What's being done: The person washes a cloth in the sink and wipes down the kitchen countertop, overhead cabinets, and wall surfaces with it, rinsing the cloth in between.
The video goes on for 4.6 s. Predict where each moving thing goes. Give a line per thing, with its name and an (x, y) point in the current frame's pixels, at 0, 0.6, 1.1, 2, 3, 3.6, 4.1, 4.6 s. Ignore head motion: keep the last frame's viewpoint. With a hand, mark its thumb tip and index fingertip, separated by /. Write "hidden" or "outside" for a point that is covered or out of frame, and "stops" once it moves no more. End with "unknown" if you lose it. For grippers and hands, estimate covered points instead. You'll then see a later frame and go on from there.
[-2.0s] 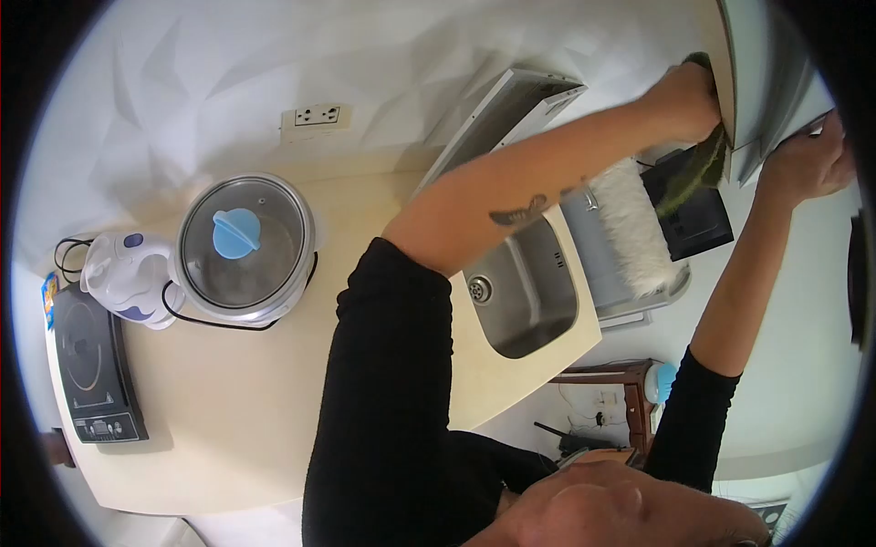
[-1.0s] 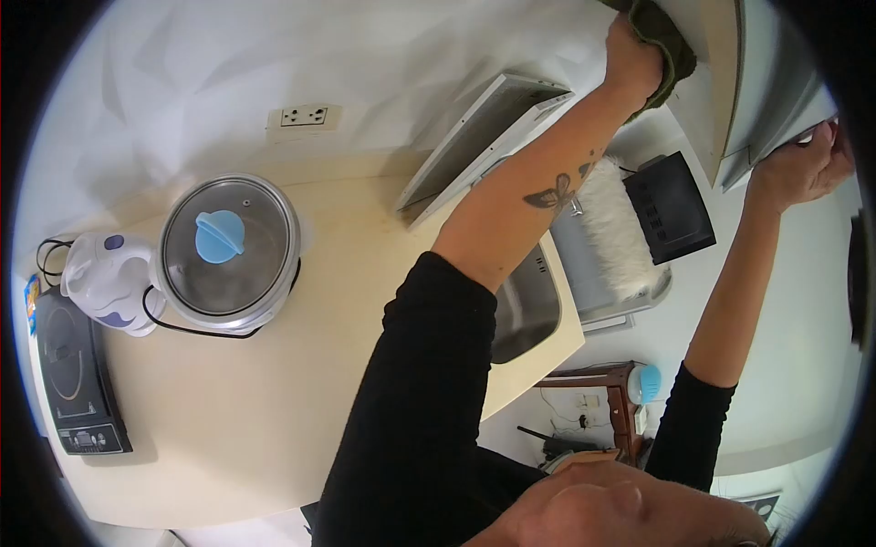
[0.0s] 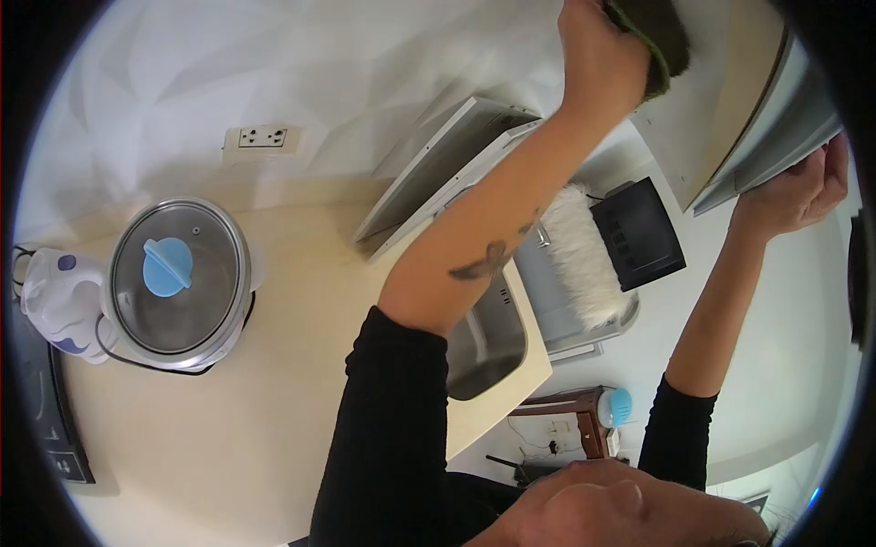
green cleaning cloth: (654, 38) outside outside (669, 69) (528, 217) (633, 128) (606, 88) (574, 49)
left hand: (651, 27)/outside outside unknown

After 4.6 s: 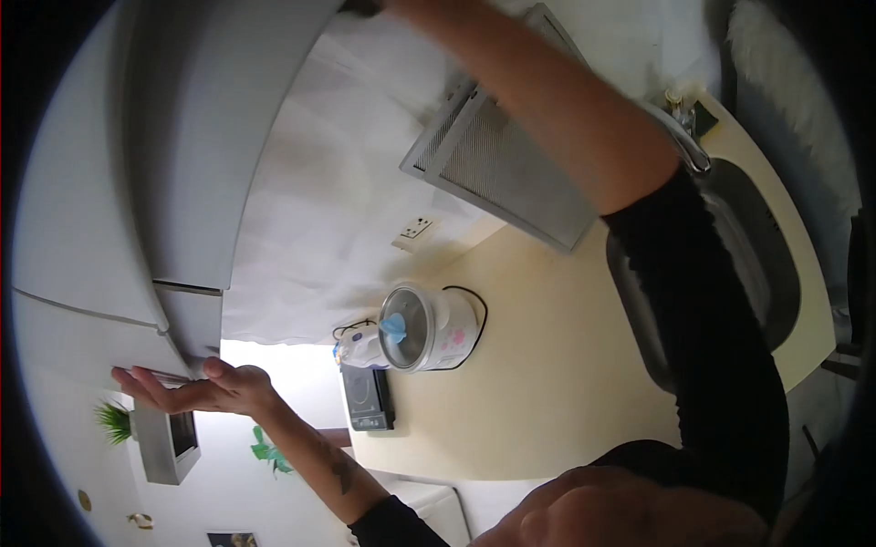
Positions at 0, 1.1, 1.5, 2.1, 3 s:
green cleaning cloth: (361, 7) (268, 58) (268, 61) outside outside
left hand: (206, 367)/(136, 368) (218, 352)/(134, 368) unknown
right hand: outside (266, 55)/(279, 41) (260, 54)/(267, 38) unknown

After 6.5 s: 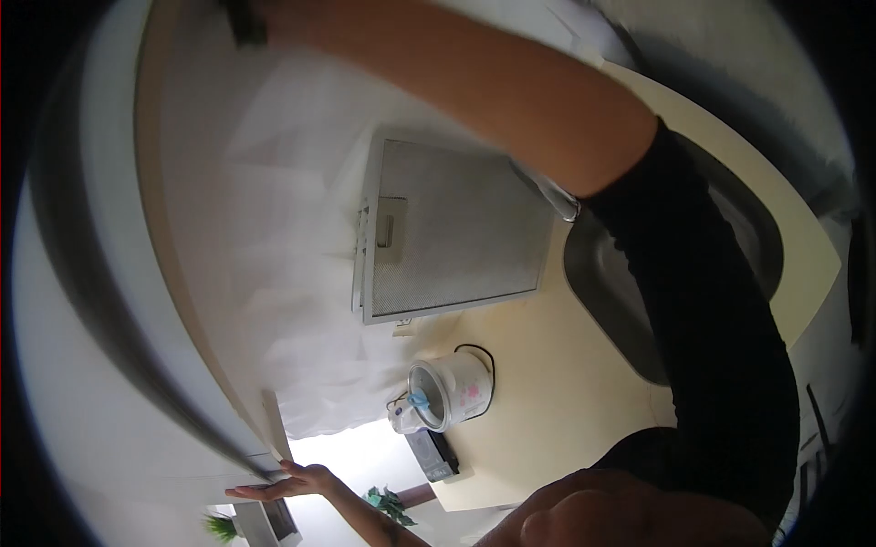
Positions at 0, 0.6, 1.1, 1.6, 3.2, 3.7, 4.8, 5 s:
green cleaning cloth: (244, 22) (238, 63) (253, 39) (269, 18) hidden (214, 225) (264, 380) (327, 468)
right hand: outside (231, 32)/(228, 10) unknown

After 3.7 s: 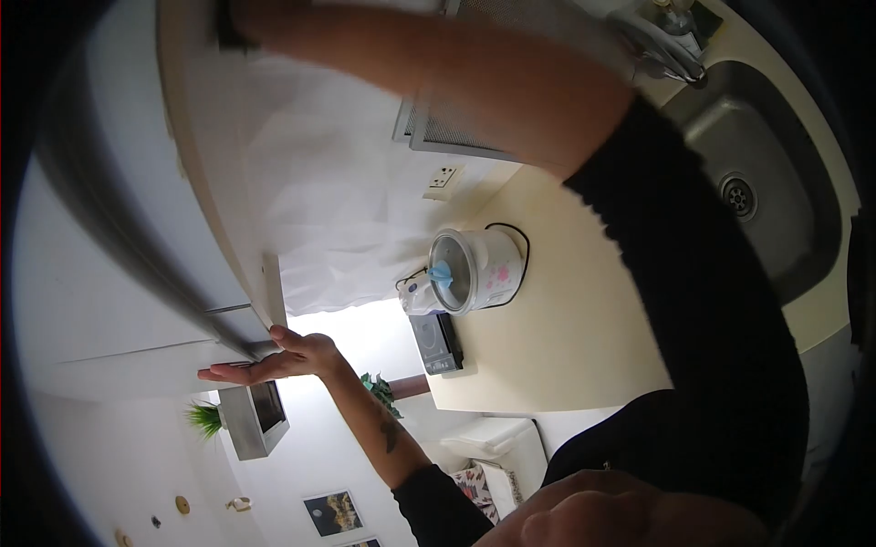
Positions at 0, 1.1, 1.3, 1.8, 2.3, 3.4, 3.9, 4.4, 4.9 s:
green cleaning cloth: (233, 27) (265, 230) (327, 345) (539, 408) (634, 260) (623, 327) (701, 205) (728, 175) (727, 146)
left hand: (269, 328)/(210, 366) (280, 417)/(218, 384) (245, 473)/(208, 435) (370, 510)/(378, 491) (361, 510)/(378, 517) (481, 397)/(506, 389) (684, 256)/(685, 242) (729, 158)/(708, 154) (693, 122)/(693, 113)
right hand: outside (248, 213)/(245, 210) (330, 345)/(320, 344) (539, 407)/(527, 402) (644, 270)/(637, 255) (631, 358)/(613, 345) (706, 215)/(689, 201) (688, 67)/(683, 79) (713, 107)/(712, 116)

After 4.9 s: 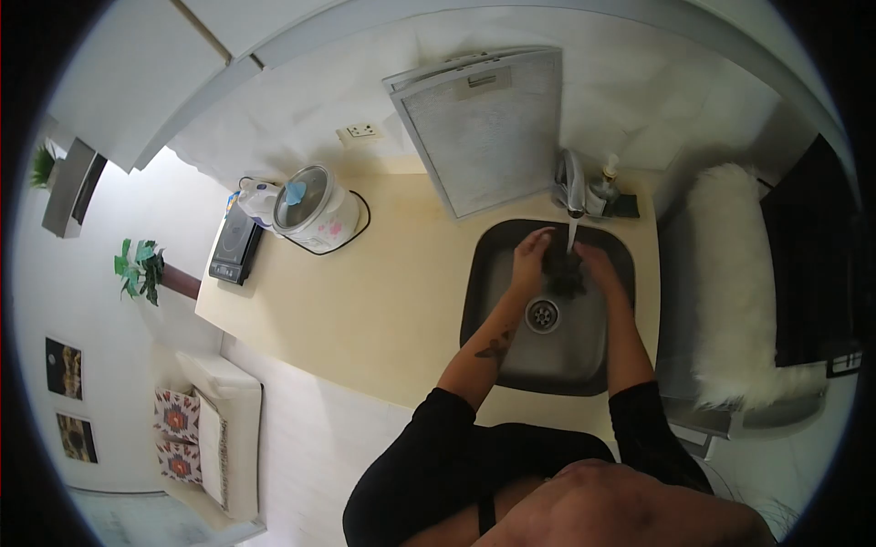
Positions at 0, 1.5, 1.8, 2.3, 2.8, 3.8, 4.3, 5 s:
green cleaning cloth: (563, 269) (557, 290) (573, 274) (550, 269) (569, 276) (568, 282) (567, 284) (600, 313)
left hand: (552, 238)/(557, 235) (548, 248)/(547, 254) (576, 255)/(572, 254) (546, 281)/(540, 259) (568, 291)/(569, 258) (554, 302)/(551, 290) (548, 295)/(557, 296) (577, 290)/(580, 264)
right hand: (574, 244)/(568, 250) (564, 265)/(566, 262) (571, 269)/(567, 260) (566, 270)/(562, 256) (571, 269)/(564, 260) (560, 294)/(562, 285) (579, 293)/(579, 279) (588, 330)/(594, 329)

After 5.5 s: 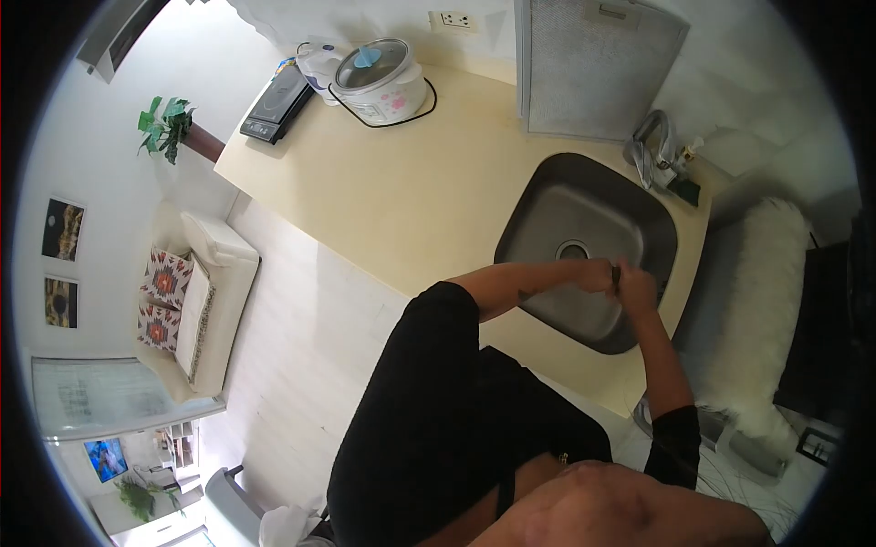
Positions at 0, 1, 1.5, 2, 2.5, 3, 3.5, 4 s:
green cleaning cloth: (616, 278) (549, 236) (313, 127) (217, 103) (224, 111) (258, 82) outside (248, 29)
left hand: (608, 296)/(604, 289) (289, 345)/(283, 338) (235, 319)/(234, 323) (223, 307)/(224, 311) (190, 242)/(194, 244) (215, 164)/(220, 162) (250, 108)/(255, 109) (293, 42)/(300, 43)
right hand: (617, 278)/(621, 268) (546, 212)/(560, 221) (301, 121)/(324, 105) (213, 103)/(219, 96) (222, 107)/(226, 105) (256, 80)/(263, 76) outside (249, 34)/(247, 24)

